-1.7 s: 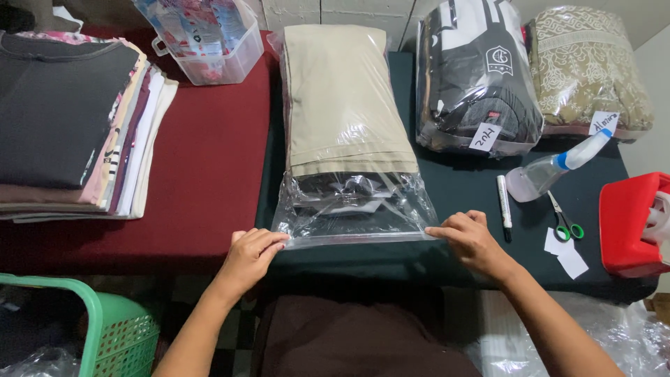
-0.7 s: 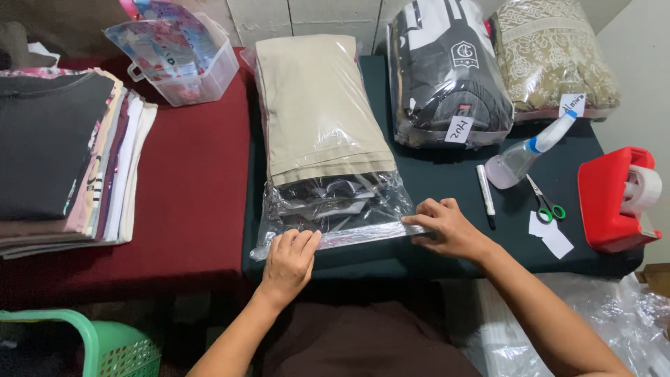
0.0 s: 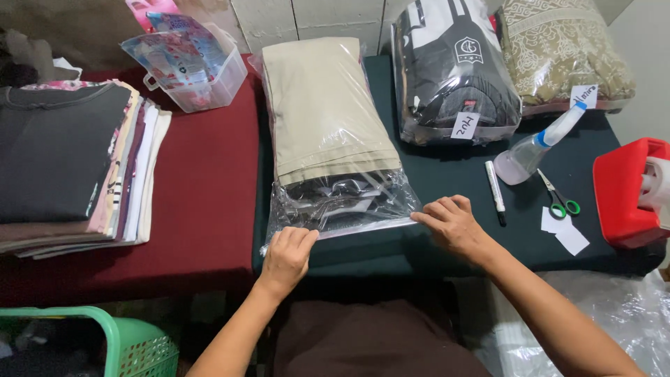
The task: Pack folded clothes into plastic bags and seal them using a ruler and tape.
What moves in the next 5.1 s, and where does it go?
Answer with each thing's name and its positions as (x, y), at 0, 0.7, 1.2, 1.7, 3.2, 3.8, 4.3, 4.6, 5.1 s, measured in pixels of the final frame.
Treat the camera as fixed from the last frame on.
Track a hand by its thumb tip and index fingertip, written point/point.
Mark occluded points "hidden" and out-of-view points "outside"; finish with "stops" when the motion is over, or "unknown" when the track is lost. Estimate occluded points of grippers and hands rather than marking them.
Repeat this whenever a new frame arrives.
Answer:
transparent ruler: (361, 227) (360, 224) (354, 223) (357, 221) (359, 212) stops
left hand: (304, 244)/(315, 230) (283, 243)/(284, 238) (267, 243)/(269, 237) (312, 236)/(323, 221) (304, 222)/(307, 215) (271, 229)/(271, 223) (309, 224)/(316, 209) (310, 226)/(316, 208) (311, 230)/(315, 210)
right hand: (432, 226)/(414, 215) (432, 216)/(410, 209) (426, 215)/(404, 211) (427, 215)/(403, 209) (421, 209)/(412, 202) (427, 209)/(411, 200) (420, 206)/(409, 199) (409, 215)/(406, 197) (411, 209)/(407, 197)

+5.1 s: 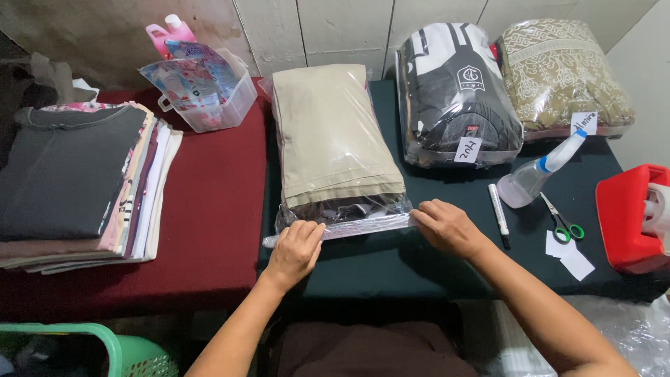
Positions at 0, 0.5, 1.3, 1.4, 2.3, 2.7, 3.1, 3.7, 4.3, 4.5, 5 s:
clear plastic bag of folded clothes, beige on top: (333, 148) (336, 152) (342, 157) (342, 157) (343, 152) (344, 154) (345, 153) (342, 152) (346, 149) stops
transparent ruler: (366, 225) (367, 231) (370, 240) (370, 239) (371, 230) (375, 230) (376, 229) (375, 227) (390, 227) stops
left hand: (318, 244)/(323, 224) (318, 247)/(322, 231) (319, 251)/(323, 242) (320, 249)/(322, 241) (319, 238)/(319, 234) (335, 241)/(331, 190) stops
right hand: (417, 224)/(413, 213) (417, 232)/(415, 223) (422, 241)/(422, 234) (422, 241)/(423, 234) (420, 222)/(423, 221) (423, 221)/(426, 218) (422, 221)/(426, 215) (409, 226)/(414, 206) (526, 228)/(531, 221) outside outside

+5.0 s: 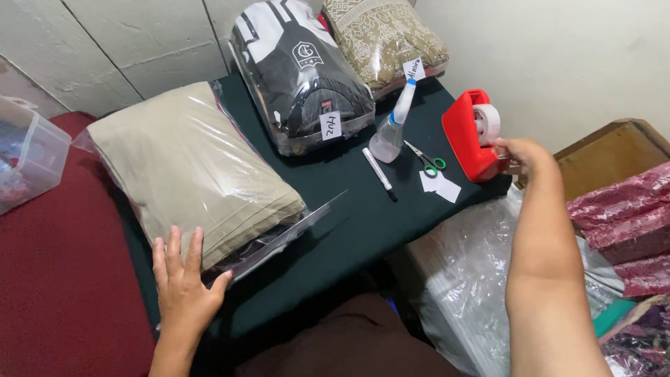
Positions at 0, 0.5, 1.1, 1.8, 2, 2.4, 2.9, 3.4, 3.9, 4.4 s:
clear plastic bag of folded clothes, beige on top: (195, 176) (203, 180) (201, 180) (197, 183) (201, 183) (200, 187) (201, 192) (202, 195) (203, 198) (207, 204)
transparent ruler: (285, 237) (287, 239) (286, 236) (278, 249) (277, 250) (284, 257) (295, 273) (304, 287) (315, 300) (367, 312)
left hand: (230, 275)/(199, 231) (237, 273)/(208, 229) (238, 274)/(207, 232) (244, 289)/(233, 275) (246, 290)/(235, 273) (243, 298)/(242, 289) (253, 314)/(256, 307) (261, 328)/(264, 320) (271, 343)/(275, 330) (278, 365)/(280, 352)
right hand: (497, 140)/(495, 147) (507, 136)/(504, 142) (431, 160)/(431, 148) (312, 235)/(308, 231) (313, 234)/(309, 221) (322, 233)/(319, 225) (336, 242)/(329, 236) (349, 250)/(341, 244) (365, 265)/(349, 256) (397, 267)/(402, 265)

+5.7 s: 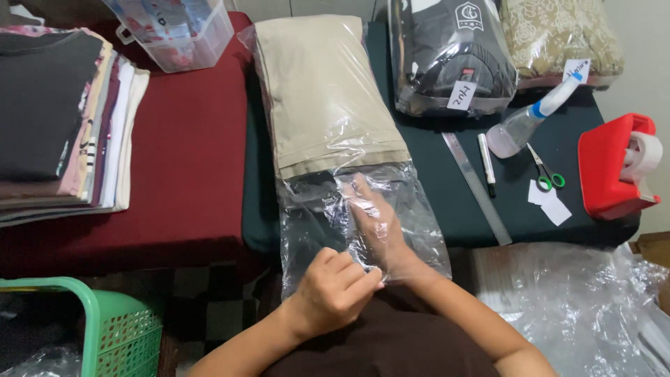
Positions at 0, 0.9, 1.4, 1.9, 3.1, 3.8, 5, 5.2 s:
left hand: (376, 284)/(377, 274) (377, 291)/(375, 281) (376, 295)/(375, 281) (373, 296)/(374, 283) (366, 311)/(368, 295) (289, 261)/(275, 232) (295, 193)/(294, 180) (294, 182)/(293, 169)
right hand: (354, 205)/(354, 181) (345, 199)/(335, 184) (354, 212)/(344, 188) (332, 221)/(332, 189) (341, 238)/(338, 209) (439, 230)/(449, 205) (389, 175)/(389, 166) (388, 165)/(387, 157)

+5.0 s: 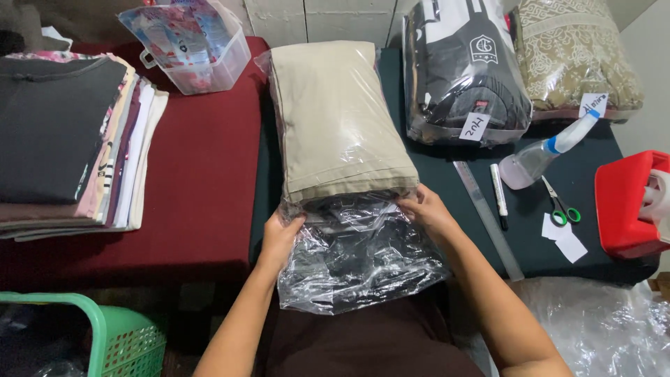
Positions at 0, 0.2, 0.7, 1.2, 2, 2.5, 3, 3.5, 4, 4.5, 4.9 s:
clear plastic bag of folded clothes, beige on top: (343, 159) (342, 154) (349, 145) (342, 147) (344, 149) (347, 150) (345, 155) (350, 150) stops
transparent ruler: (487, 218) (487, 218) (487, 218) (487, 218) (487, 218) (487, 218) (487, 218) (492, 223) (486, 208) (418, 251) (411, 253)
left hand: (304, 216)/(303, 203) (303, 205)/(303, 192) (308, 241)/(301, 215) (289, 285)/(277, 260) (294, 298)/(293, 290) (280, 303)/(277, 300) (359, 291)/(357, 258) (357, 270)/(361, 254) (359, 269)/(362, 256) (357, 269)/(361, 255) (358, 268)/(363, 249)
right hand: (398, 201)/(398, 191) (397, 190)/(396, 182) (415, 226)/(418, 201) (429, 258)/(429, 239) (443, 250)/(447, 248) (458, 263)/(461, 265) (455, 267)/(453, 265) (478, 263)/(478, 257) (504, 247)/(505, 233) (445, 262)/(435, 237) (431, 264)/(416, 242)

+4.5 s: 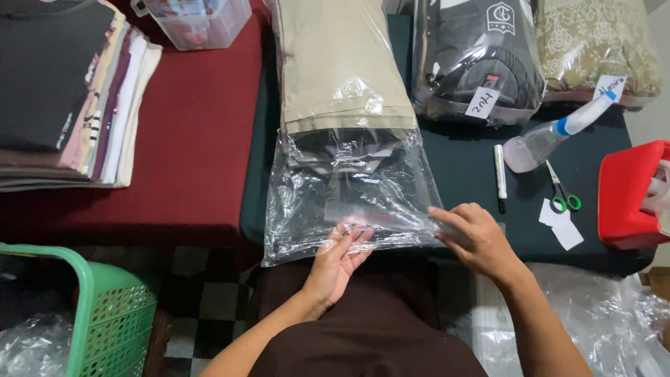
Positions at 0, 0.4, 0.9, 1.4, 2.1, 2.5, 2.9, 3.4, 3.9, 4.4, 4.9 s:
transparent ruler: (412, 221) (404, 223) (415, 221) (411, 225) (404, 225) (404, 225) (405, 226) (401, 226) (400, 223) (398, 222) (391, 224)
left hand: (348, 234)/(354, 223) (349, 234)/(356, 216) (340, 229)/(356, 222) (341, 232)/(356, 224) (354, 258)/(356, 224) (351, 238)/(349, 217) (348, 229)/(347, 222) (347, 225)/(344, 220) (346, 223)/(342, 219) (343, 220)/(341, 218) (291, 250)/(262, 226)
right hand: (438, 234)/(431, 208) (424, 236)/(411, 212) (431, 229)/(422, 208) (470, 218)/(449, 216) (451, 218)/(444, 217) (451, 216)/(443, 216) (450, 218)/(442, 218) (446, 227)/(442, 219) (477, 231)/(462, 238) (430, 233)/(418, 218) (430, 228)/(418, 215)

